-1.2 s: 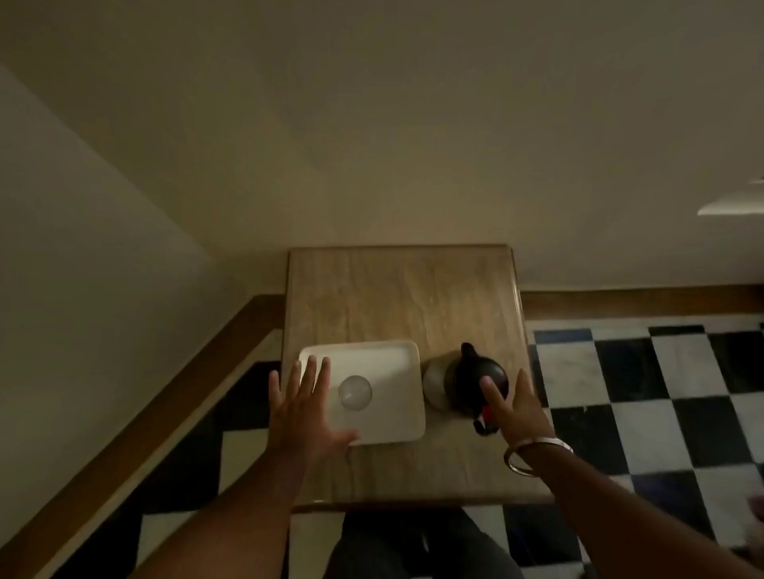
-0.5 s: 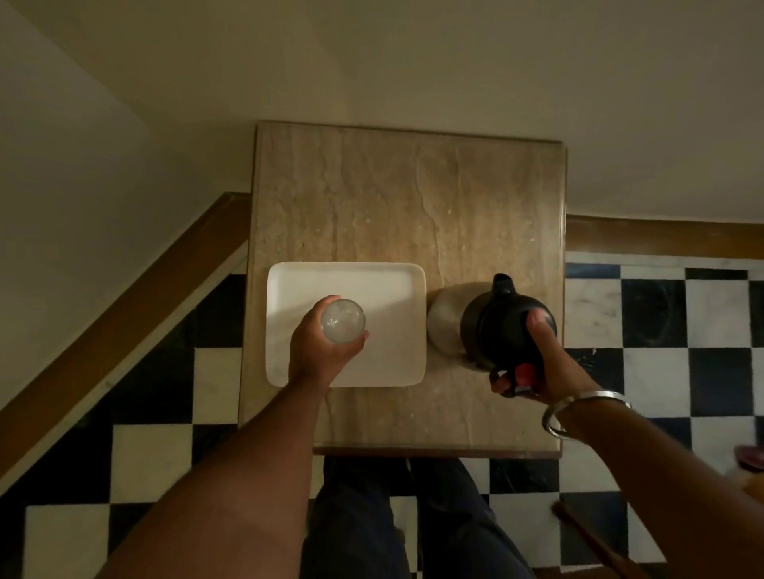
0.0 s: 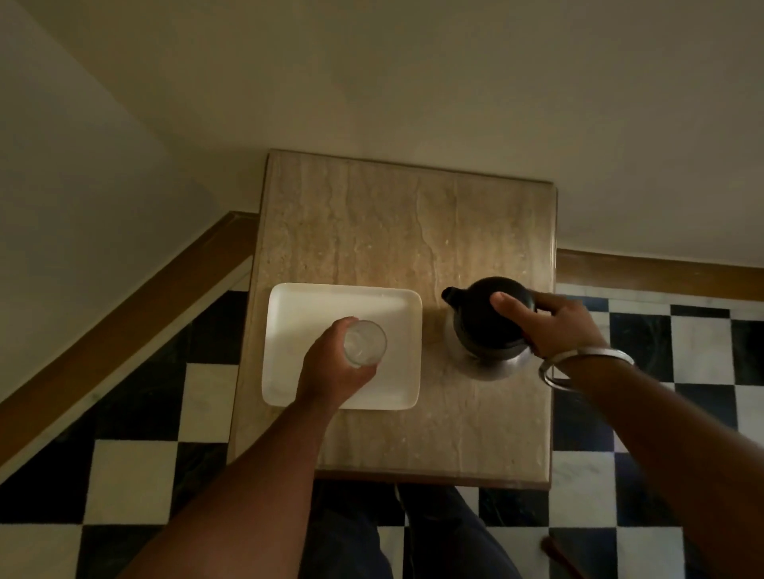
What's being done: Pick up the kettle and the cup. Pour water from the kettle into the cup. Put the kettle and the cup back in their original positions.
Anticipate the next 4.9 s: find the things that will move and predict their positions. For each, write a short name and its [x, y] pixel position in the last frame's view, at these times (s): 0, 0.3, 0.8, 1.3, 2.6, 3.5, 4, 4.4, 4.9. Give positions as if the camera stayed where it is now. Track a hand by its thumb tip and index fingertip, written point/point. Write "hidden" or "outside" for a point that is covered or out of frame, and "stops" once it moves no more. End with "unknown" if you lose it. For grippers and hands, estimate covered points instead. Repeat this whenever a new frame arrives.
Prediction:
steel kettle with black lid: [489, 327] [498, 345] outside hidden hidden hidden hidden hidden hidden
small clear glass cup: [364, 344] [391, 336] [476, 338] hidden hidden hidden hidden hidden hidden
left hand: [384, 361]/[358, 319] [410, 357]/[383, 311] [513, 396]/[466, 289] unknown
right hand: [500, 302]/[499, 302] [501, 312]/[503, 302] outside/[681, 262] unknown

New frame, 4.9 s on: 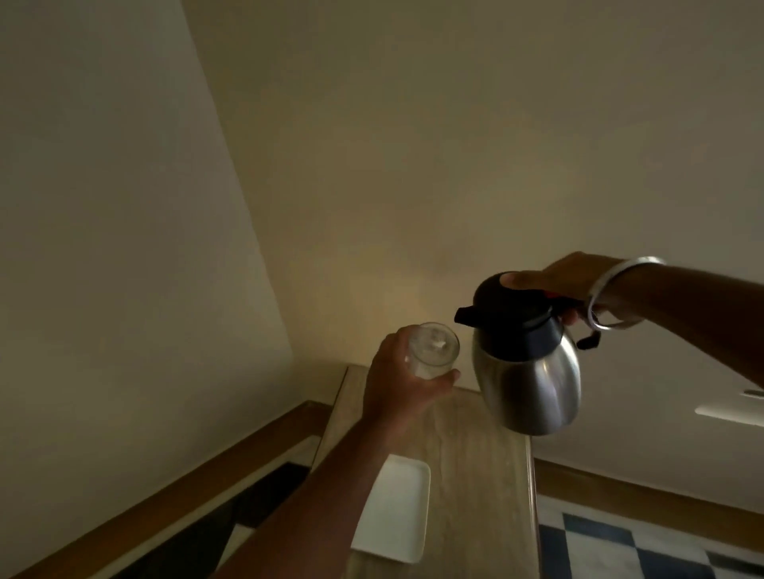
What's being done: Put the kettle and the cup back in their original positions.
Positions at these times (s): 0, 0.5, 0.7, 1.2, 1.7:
steel kettle with black lid: [524, 356] [502, 450] [483, 479] [464, 497] [464, 497]
small clear glass cup: [432, 351] [396, 435] [376, 455] [373, 485] [381, 494]
left hand: [461, 373]/[425, 332] [421, 455]/[391, 415] [395, 476]/[375, 436] [389, 502]/[374, 466] [397, 511]/[381, 478]
right hand: [497, 282]/[532, 301] [499, 397]/[508, 422] [501, 439]/[503, 449] [511, 498]/[493, 504] [517, 537]/[500, 520]

